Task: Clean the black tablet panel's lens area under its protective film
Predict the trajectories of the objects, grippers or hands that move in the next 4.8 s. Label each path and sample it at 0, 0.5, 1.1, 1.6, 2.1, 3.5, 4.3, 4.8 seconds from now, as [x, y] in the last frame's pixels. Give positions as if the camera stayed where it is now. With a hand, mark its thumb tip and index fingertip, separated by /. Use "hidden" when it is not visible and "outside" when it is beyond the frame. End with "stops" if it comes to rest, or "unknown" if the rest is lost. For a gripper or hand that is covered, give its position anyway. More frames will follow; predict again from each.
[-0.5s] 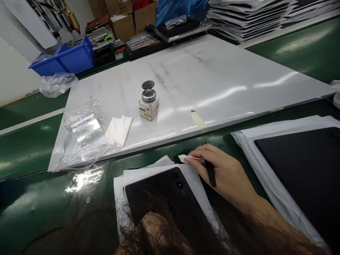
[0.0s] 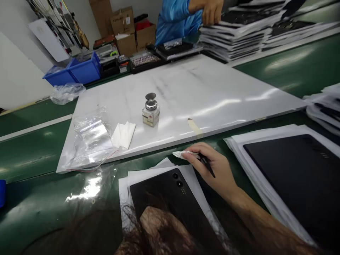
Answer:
black tweezers: [206, 163] [160, 105] [258, 238] [249, 246] [249, 222] [208, 179] [251, 233] [253, 225]
small white wipe: [178, 154] [149, 101] [153, 102] stops
clear protective film: hidden [187, 233] [186, 249] [183, 249] [183, 246] [187, 236] [188, 249] [186, 247]
right hand: [183, 149]/[183, 153] [149, 96]/[149, 99] [204, 219]/[214, 229] [197, 220]/[200, 230] [196, 199]/[206, 210] [185, 171]/[192, 176] [199, 215]/[210, 231] [202, 206]/[218, 215]

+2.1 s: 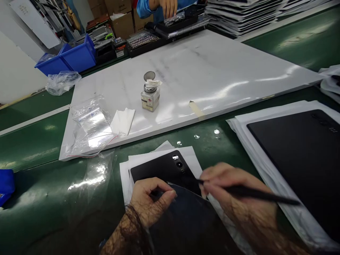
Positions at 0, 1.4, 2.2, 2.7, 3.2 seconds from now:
black tweezers: [249, 193] [209, 158] [251, 202] [253, 196] [215, 165]
clear protective film: [183, 217] [187, 210] [187, 220] [186, 218] [190, 216]
right hand: [197, 176]/[206, 185] [186, 152]/[193, 157] [199, 190]/[209, 203] [202, 183]/[218, 189] [189, 160]/[199, 166]

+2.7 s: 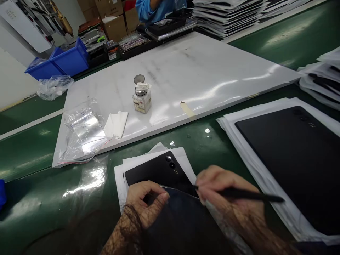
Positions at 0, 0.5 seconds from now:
black tweezers: [239, 193] [204, 164]
right hand: [193, 183]/[208, 188] [180, 161]/[190, 166]

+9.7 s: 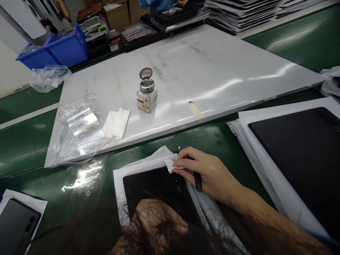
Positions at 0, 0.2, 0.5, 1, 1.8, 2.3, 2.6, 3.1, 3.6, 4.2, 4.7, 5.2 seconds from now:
black tweezers: [197, 179] [200, 154] [168, 90] [198, 103] [235, 194] [246, 203] [260, 204] [208, 176] [207, 178] [211, 176] [248, 207] [244, 209]
small white wipe: [170, 166] [171, 148] [150, 82] [147, 83] stops
clear protective film: hidden hidden [174, 225] [171, 227] [175, 230] [176, 231] [174, 228] [177, 230] [177, 231] [177, 232] [177, 240] [179, 241]
right hand: [177, 161]/[174, 168] [176, 142]/[172, 145] [153, 81]/[150, 83] [197, 74]/[163, 92] [191, 191]/[203, 205] [194, 199]/[208, 219] [201, 192]/[217, 200] [182, 170]/[195, 175] [180, 171]/[192, 176] [194, 167]/[199, 172] [209, 211]/[221, 214] [205, 207]/[218, 215]

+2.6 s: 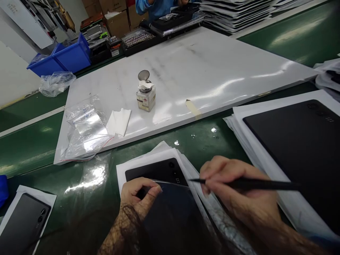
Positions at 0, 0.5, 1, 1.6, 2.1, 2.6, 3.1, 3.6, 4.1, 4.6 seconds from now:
black tweezers: [244, 184] [203, 167] [203, 169] [206, 166] [238, 190] [236, 194] [213, 212] [267, 209] [237, 193] [237, 191]
clear protective film: [173, 214] [175, 216] [175, 216] [175, 216] [175, 222] [177, 224] [173, 226] [175, 229] [179, 230] [179, 230]
right hand: [195, 178]/[208, 184] [180, 162]/[192, 167] [178, 164]/[190, 168] [190, 159]/[196, 164] [203, 196]/[215, 200] [201, 194]/[213, 202] [183, 199]/[188, 202] [234, 197]/[212, 194] [195, 198]/[211, 201] [197, 199]/[214, 203]

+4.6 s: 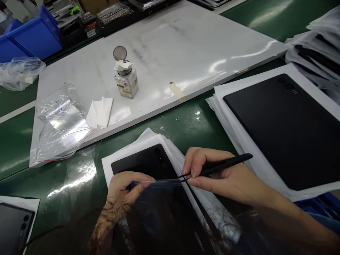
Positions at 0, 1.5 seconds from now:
black tweezers: [217, 166] [190, 157]
left hand: [150, 180]/[152, 180] [156, 189]/[160, 191]
right hand: [180, 180]/[197, 181] [168, 156]/[180, 157]

